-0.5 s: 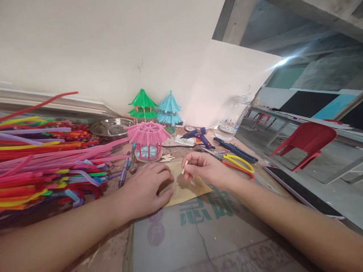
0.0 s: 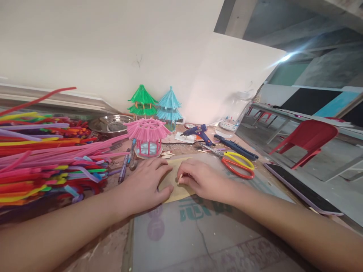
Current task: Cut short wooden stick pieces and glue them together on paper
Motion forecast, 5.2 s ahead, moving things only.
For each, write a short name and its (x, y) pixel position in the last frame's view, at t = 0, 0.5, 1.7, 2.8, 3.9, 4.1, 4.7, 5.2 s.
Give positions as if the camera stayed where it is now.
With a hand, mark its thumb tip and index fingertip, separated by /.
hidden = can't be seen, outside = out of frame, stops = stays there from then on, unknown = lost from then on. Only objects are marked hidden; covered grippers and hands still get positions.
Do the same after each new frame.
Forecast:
short wooden stick piece: (179, 180) hidden hidden (186, 165) (188, 171) (187, 167) (182, 162) (184, 162)
tan paper sheet: (180, 185) (180, 185) (180, 185) (180, 185) (180, 185) (180, 185) (188, 187) (190, 191)
left hand: (170, 185)/(173, 171) (170, 186)/(171, 173) (170, 186)/(172, 174) (168, 186)/(172, 172) (170, 187)/(173, 173) (170, 187)/(173, 172) (177, 196)/(174, 183) (172, 187)/(176, 168)
right hand: (181, 179)/(180, 184) (182, 176)/(181, 183) (180, 181)/(179, 190) (180, 167)/(184, 171) (189, 168)/(186, 176) (186, 165)/(182, 163) (182, 161)/(180, 164) (180, 158)/(183, 162)

